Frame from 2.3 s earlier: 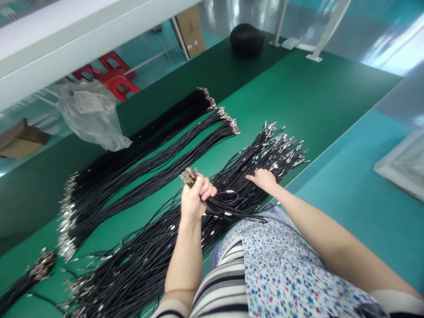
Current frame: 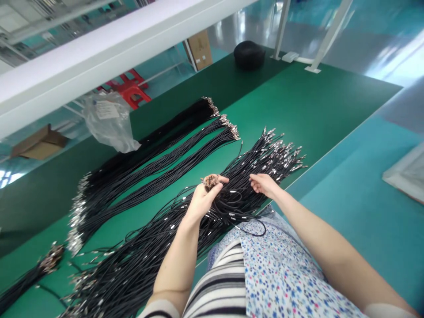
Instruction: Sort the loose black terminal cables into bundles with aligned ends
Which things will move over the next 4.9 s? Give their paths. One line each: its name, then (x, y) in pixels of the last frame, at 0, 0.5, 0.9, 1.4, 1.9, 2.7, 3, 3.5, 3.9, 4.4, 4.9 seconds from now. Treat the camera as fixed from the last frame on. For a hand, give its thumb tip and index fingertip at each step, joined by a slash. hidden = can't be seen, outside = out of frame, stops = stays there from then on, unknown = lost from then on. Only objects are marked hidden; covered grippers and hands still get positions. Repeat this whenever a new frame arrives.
bundle of black terminal cables: (223, 200) (221, 207) (198, 189) (212, 191) (217, 200) (225, 202) (221, 198) (224, 196) (226, 197) stops
black cable with metal ends: hidden (242, 155) (235, 148) (236, 173) (235, 174) (229, 178) hidden hidden hidden hidden hidden
left hand: (223, 184)/(226, 185) (223, 183)/(220, 193) (190, 162)/(192, 169) (211, 164)/(213, 164) (218, 173)/(219, 168) (227, 177)/(226, 174) (220, 174)/(218, 176) (221, 169)/(215, 178) (226, 172)/(218, 182) (229, 173)/(221, 181) (230, 170)/(223, 177)
right hand: (251, 174)/(252, 179) (240, 147)/(238, 151) (230, 144)/(229, 149) (231, 175)/(233, 180) (230, 177)/(231, 181) (226, 183)/(227, 190) (240, 181)/(237, 178) (264, 170)/(269, 176) (261, 177)/(265, 185) (257, 179)/(260, 186) (254, 178)/(256, 183)

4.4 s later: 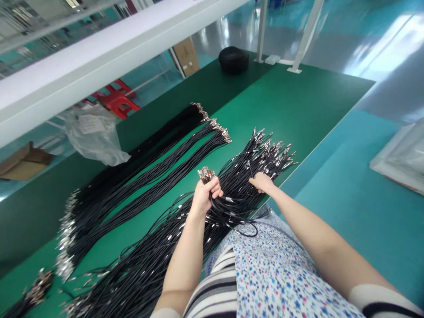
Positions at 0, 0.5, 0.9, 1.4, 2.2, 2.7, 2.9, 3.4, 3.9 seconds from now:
bundle of black terminal cables: (219, 203) (221, 202) (220, 197) (219, 200) (216, 194) (221, 200) stops
black cable with metal ends: (253, 177) (247, 176) (241, 184) (222, 168) (251, 197) (224, 176) (221, 175) (214, 173) hidden
left hand: (219, 177)/(213, 185) (221, 174)/(215, 182) (223, 172)/(222, 173) (223, 178)/(226, 175) (211, 172)/(217, 172) (222, 176)/(225, 184) (216, 176)/(220, 177) (221, 174)/(219, 177) (220, 176)/(218, 177)
right hand: (251, 179)/(254, 186) (247, 179)/(250, 183) (243, 186)/(248, 190) (227, 186)/(233, 190) (252, 198)/(257, 200) (224, 170)/(225, 173) (216, 167)/(218, 173) (214, 166)/(212, 171) (210, 167)/(208, 172)

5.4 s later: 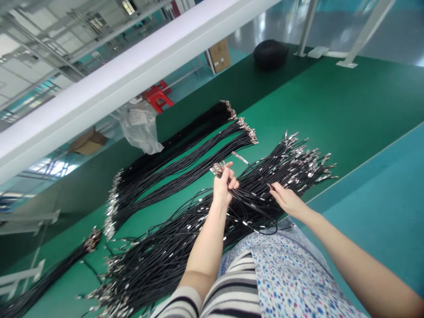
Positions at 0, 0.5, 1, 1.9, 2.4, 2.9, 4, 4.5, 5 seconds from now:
bundle of black terminal cables: (238, 194) (241, 202) (245, 203) (242, 209) (250, 203) (251, 210) (242, 202) (250, 198) (247, 197)
black cable with metal ends: (266, 182) (255, 186) hidden hidden hidden hidden hidden hidden hidden
black cable with metal ends: hidden hidden hidden hidden hidden hidden (279, 171) (262, 170) (268, 180)
left hand: (228, 166)/(232, 163) (245, 177)/(243, 170) (246, 180)/(246, 182) (236, 182)/(231, 188) (254, 175)/(250, 180) (257, 183)/(254, 185) (247, 174)/(242, 175) (260, 177)/(258, 175) (251, 172)/(250, 173)
right hand: (270, 192)/(272, 195) (261, 192)/(262, 196) (287, 165)/(284, 169) (288, 172)/(300, 172) (284, 165)/(285, 168) (251, 196)/(249, 204) (277, 179)/(277, 184) (258, 180)/(263, 189) (265, 185)/(269, 191)

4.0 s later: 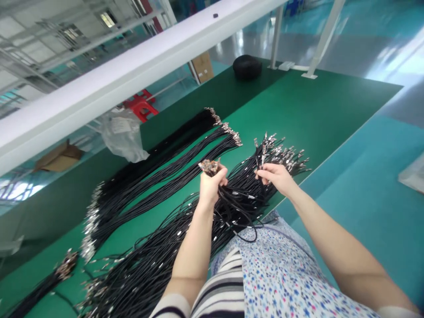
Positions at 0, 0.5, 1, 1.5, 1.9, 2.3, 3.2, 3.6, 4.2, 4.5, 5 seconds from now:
bundle of black terminal cables: (227, 194) (234, 192) (232, 192) (234, 193) (232, 191) (223, 200) (233, 216) (229, 224) (213, 221) (205, 225) (222, 227)
black cable with metal ends: (258, 164) (242, 165) (250, 175) (249, 179) hidden hidden hidden hidden hidden hidden hidden
black cable with metal ends: hidden hidden hidden hidden hidden (241, 171) (246, 187) (233, 192) (228, 196) (234, 191) (229, 192)
left hand: (229, 168)/(225, 170) (241, 171)/(240, 170) (234, 168)/(233, 169) (237, 171)/(235, 175) (232, 169)/(234, 174) (222, 172)/(218, 182) (230, 188)/(227, 190) (235, 199)/(230, 198) (215, 196)/(215, 192) (212, 202)/(211, 205) (228, 202)/(227, 202)
right hand: (257, 171)/(257, 177) (240, 174)/(245, 182) (248, 180)/(252, 185) (247, 182)/(247, 186) (259, 177)/(264, 181) (237, 179)/(239, 174) (242, 194)/(237, 196) (233, 201)/(232, 207) (229, 203)/(231, 209) (230, 195)/(227, 195) (230, 209)/(225, 206)

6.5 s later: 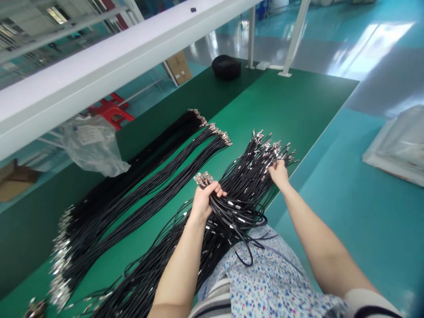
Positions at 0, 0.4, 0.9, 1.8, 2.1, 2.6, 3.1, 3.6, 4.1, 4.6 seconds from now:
bundle of black terminal cables: (224, 208) (225, 218) (219, 245) (204, 249) (205, 258) (133, 235) (137, 204) (214, 271) outside (186, 312)
black cable with metal ends: hidden hidden hidden hidden hidden (246, 262) (249, 265) (269, 247) (257, 282) (185, 229)
left hand: (219, 182)/(214, 190) (219, 191)/(216, 198) (225, 213)/(221, 199) (200, 213)/(199, 216) (207, 223)/(209, 219) (63, 206)/(86, 219) (66, 169)/(90, 198) (224, 227)/(201, 218) (150, 263)/(128, 261) (185, 262)/(167, 254)
right hand: (269, 169)/(271, 166) (273, 166)/(274, 164) (239, 211)/(231, 208) (231, 224)/(236, 227) (226, 230)/(232, 229) (244, 260)/(236, 243) (269, 277)/(273, 277) (274, 240)/(285, 242) (264, 234)/(271, 240) (187, 193)/(191, 201)

